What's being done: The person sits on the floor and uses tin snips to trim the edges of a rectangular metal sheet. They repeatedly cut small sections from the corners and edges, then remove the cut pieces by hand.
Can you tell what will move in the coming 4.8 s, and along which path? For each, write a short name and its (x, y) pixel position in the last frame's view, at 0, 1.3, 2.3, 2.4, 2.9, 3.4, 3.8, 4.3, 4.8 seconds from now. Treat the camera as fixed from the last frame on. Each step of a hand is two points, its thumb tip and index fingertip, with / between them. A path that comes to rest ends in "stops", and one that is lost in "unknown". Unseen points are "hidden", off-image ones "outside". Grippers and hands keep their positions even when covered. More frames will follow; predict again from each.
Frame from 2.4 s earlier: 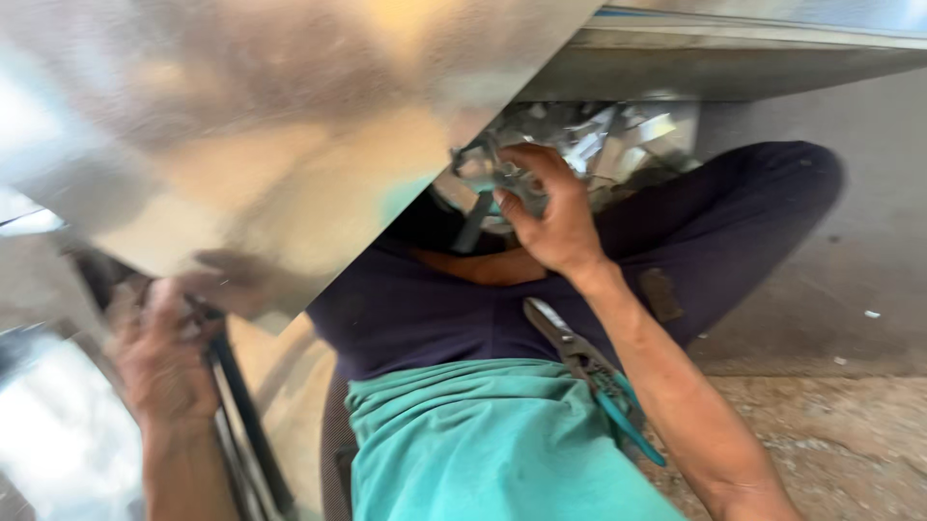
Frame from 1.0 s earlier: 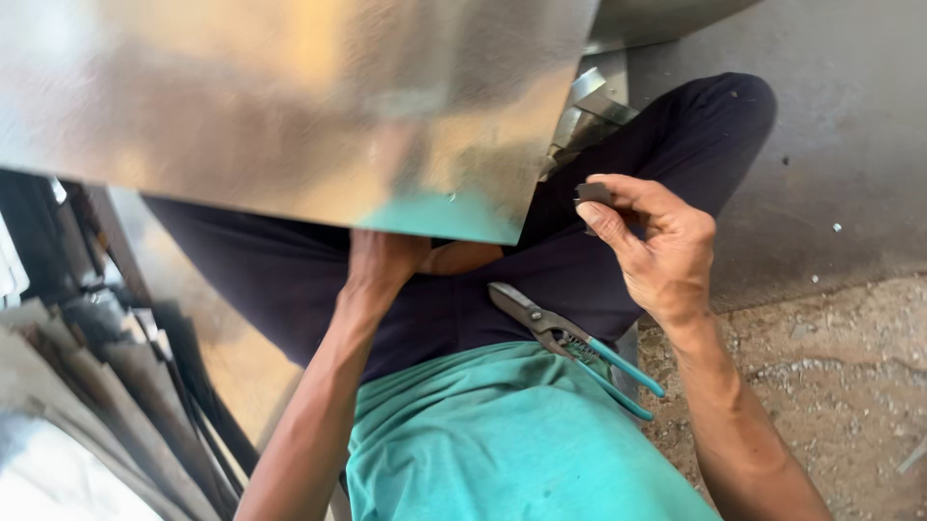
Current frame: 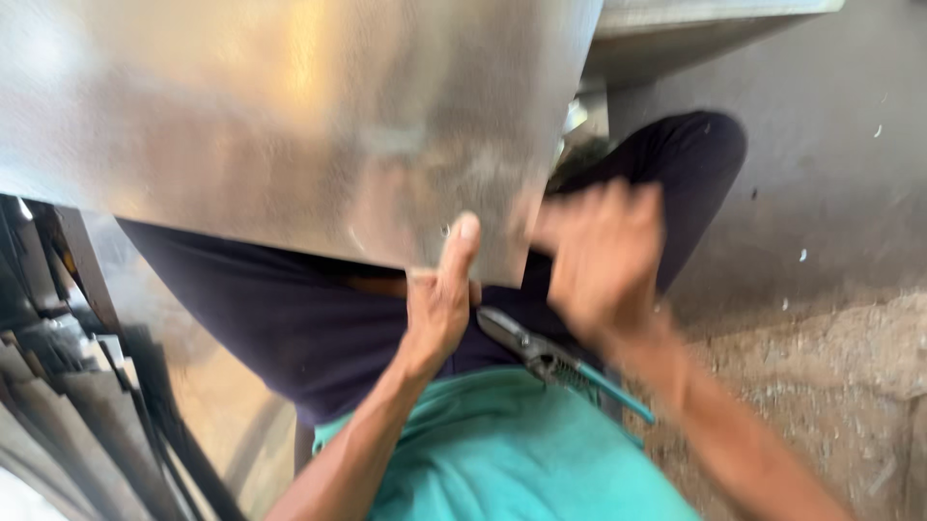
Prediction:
large shiny metal sheet: (290, 101) (270, 85) (515, 71) (517, 77) (491, 94) (330, 109) (313, 114) (314, 128) (301, 122)
teal-handled tin snips: (550, 357) (532, 330) (588, 259) (586, 245) (595, 280) (546, 281) (491, 239) (495, 241) (477, 232)
left hand: (439, 174)/(461, 202) (454, 197)/(474, 206) (626, 152)/(625, 150) (623, 155)/(624, 153) (623, 167)/(616, 163) (268, 249)/(261, 236) (311, 278)/(325, 274) (313, 280)/(328, 279) (338, 279)/(350, 286)
right hand: (543, 209)/(525, 206) (557, 265)/(532, 253) (634, 319)/(598, 282) (631, 303)/(601, 270) (607, 329)/(592, 309) (559, 350)/(535, 329) (489, 335)/(456, 303) (475, 308)/(464, 303) (454, 297)/(441, 289)

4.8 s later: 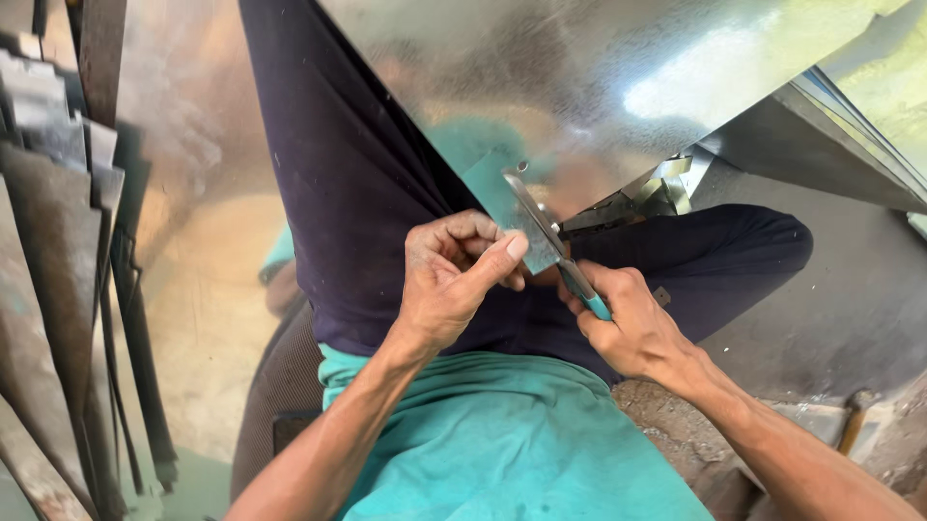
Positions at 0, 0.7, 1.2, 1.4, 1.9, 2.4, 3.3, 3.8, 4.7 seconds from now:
large shiny metal sheet: (594, 80) (610, 66) (525, 45) (474, 27) (530, 21) outside (617, 29) (478, 35) outside
teal-handled tin snips: (559, 253) (607, 313) (569, 271) (534, 218) (548, 186) (588, 262) (607, 263) (551, 256) (542, 307)
left hand: (516, 251)/(513, 263) (467, 205)/(458, 182) (356, 209)/(340, 246) (306, 232)/(317, 190) (320, 118)/(319, 166) (664, 159)/(641, 101) (662, 168)/(652, 175) (489, 164)/(482, 174) outside
right hand: (586, 320)/(566, 304) (616, 364)/(610, 358) (590, 347)/(553, 308) (549, 307)/(511, 269) (589, 244)/(581, 237) (606, 330)/(576, 276) (610, 279)/(596, 247) (578, 314)/(561, 291) (557, 338)/(548, 323)

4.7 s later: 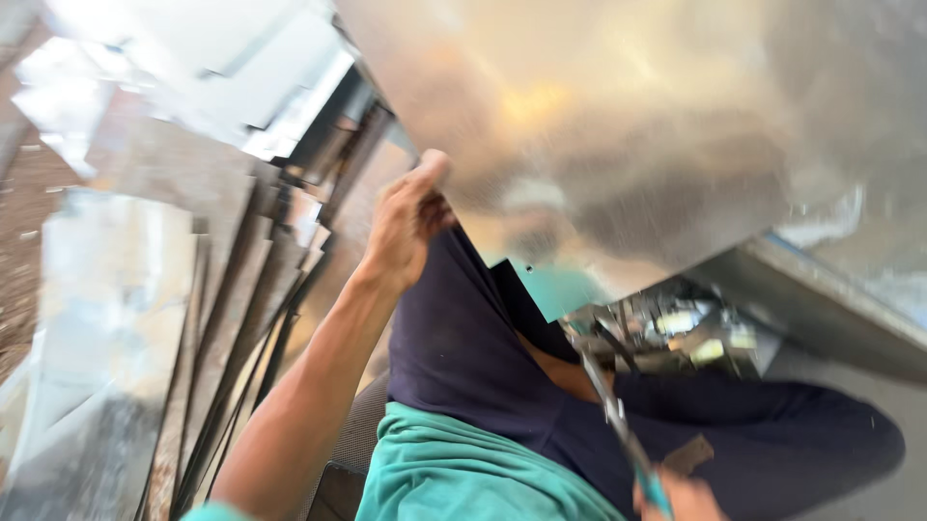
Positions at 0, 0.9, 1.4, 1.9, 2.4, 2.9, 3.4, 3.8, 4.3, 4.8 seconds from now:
large shiny metal sheet: (623, 116) outside outside (632, 197) (748, 221) (694, 229) (709, 253) (697, 250) (699, 254) (682, 260)
teal-handled tin snips: (620, 423) (593, 445) (580, 457) stops
small dark notched metal template: (688, 454) (688, 454) (688, 454) (688, 454) (688, 454) (840, 424) (788, 407) (787, 417) (861, 453) (758, 403)
left hand: (427, 135)/(447, 155) (581, 437)/(575, 431) (757, 55)/(715, 102) (550, 446)/(544, 443) (687, 382)/(703, 364) (707, 335)/(792, 326) (681, 366)/(803, 331) (720, 330)/(790, 329) (727, 339)/(798, 332) (742, 335)/(812, 333)
right hand: (631, 447)/(623, 431) (626, 356)/(612, 305) (773, 512)/(766, 492) unknown

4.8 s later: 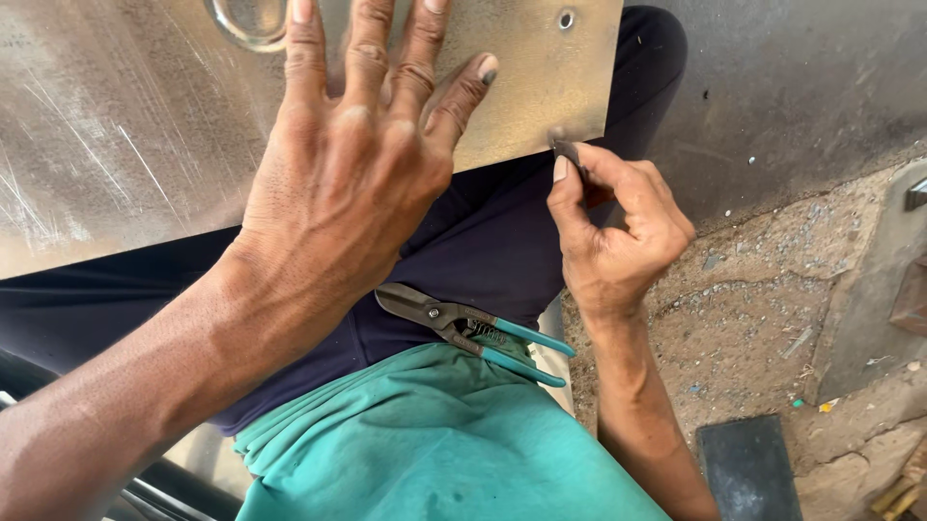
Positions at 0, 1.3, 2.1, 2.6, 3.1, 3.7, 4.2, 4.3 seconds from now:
large shiny metal sheet: (232, 87) (126, 170) (26, 261) (68, 108) (132, 35) (118, 11) (126, 9) (107, 3)
teal-handled tin snips: (466, 327) (538, 333) (353, 267) (449, 206) (445, 208) (431, 177) (454, 152) (448, 135)
small dark notched metal template: (568, 155) (539, 179) stops
left hand: (434, 121)/(509, 37) (216, 266)/(215, 240) (173, 349)/(192, 317) (270, 181)/(277, 153) (333, 109)/(346, 89) (347, 119)/(363, 112) (370, 153)/(387, 157) (371, 160)/(386, 158)
right hand: (563, 163)/(576, 147) (550, 357)/(540, 340) (430, 322)/(409, 304) (450, 312)/(423, 264) (429, 311)/(408, 261) (400, 258)/(392, 244) (394, 223)/(397, 213) (412, 217)/(412, 211)

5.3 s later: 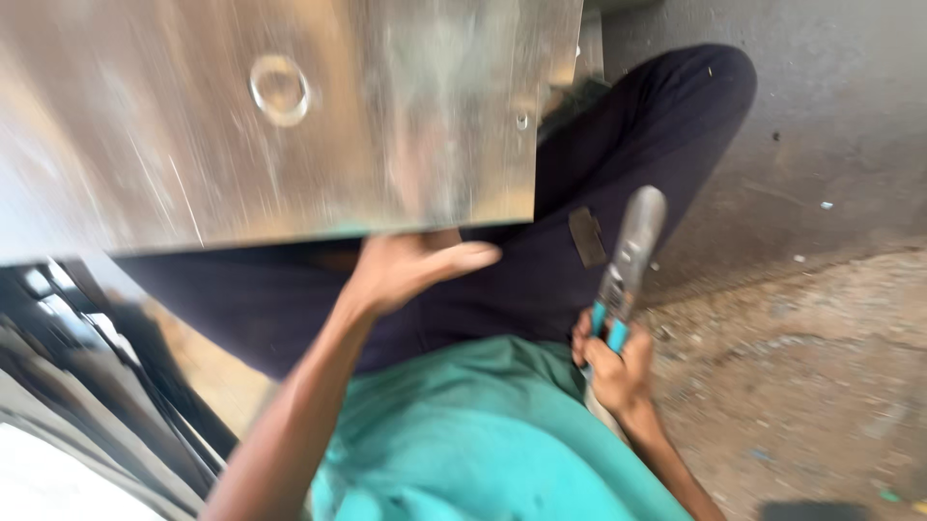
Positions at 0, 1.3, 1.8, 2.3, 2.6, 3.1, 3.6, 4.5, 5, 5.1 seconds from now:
large shiny metal sheet: (275, 109) (238, 141) (120, 166) (109, 152) (101, 144) (65, 143) (158, 76) (168, 99) (158, 101) (161, 109)
teal-handled tin snips: (621, 278) (517, 277) (379, 249) (353, 238) (351, 223) (448, 206) (432, 180) (392, 196) (399, 180) (420, 188)
left hand: (478, 239)/(443, 160) (410, 188)/(416, 184) (190, 284)/(158, 238) (184, 271)/(159, 227) (174, 264)/(165, 229) (176, 202)/(188, 183) (332, 98)/(353, 89) (221, 160)/(246, 153) (214, 157)/(237, 148) (213, 157)/(232, 146)
right hand: (584, 339)/(575, 330) (520, 351)/(497, 335) (428, 303)/(396, 273) (388, 278)/(391, 272) (392, 265)/(396, 257) (463, 279)/(442, 255) (435, 265)/(421, 245) (436, 258)/(415, 238) (436, 236)/(429, 226) (454, 228)/(452, 223)

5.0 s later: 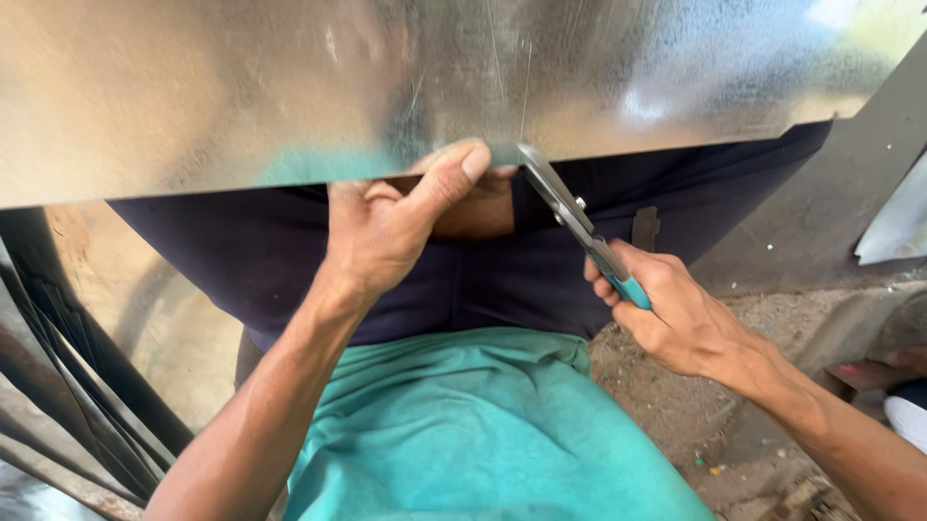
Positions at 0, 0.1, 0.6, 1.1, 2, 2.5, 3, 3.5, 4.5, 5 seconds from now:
large shiny metal sheet: (420, 72) (419, 83) (375, 97) (377, 100) (186, 119) (155, 132) (126, 157) (92, 159) (73, 132) (81, 100)
teal-handled tin snips: (585, 232) (592, 242) (569, 247) (632, 233) (620, 267) (464, 222) (509, 184) (468, 207) (554, 341) (554, 341)
dark metal marking gauge: hidden hidden hidden hidden hidden hidden hidden hidden (456, 166) (503, 181)
left hand: (472, 173)/(478, 159) (469, 171)/(473, 154) (579, 151)/(581, 129) (579, 120)/(572, 101) (41, 230)/(40, 185) (213, 224)/(255, 198) (191, 214)/(230, 187) (396, 177)/(405, 137) (400, 96)/(382, 75) (78, 270)/(18, 255)
right hand: (620, 312)/(600, 290) (629, 303)/(614, 290) (530, 349)/(514, 300) (642, 289)/(663, 269) (584, 332)/(570, 317) (503, 323)/(462, 282) (568, 251)/(562, 241) (453, 342)/(441, 321) (593, 302)/(608, 292) (534, 195)/(518, 157)

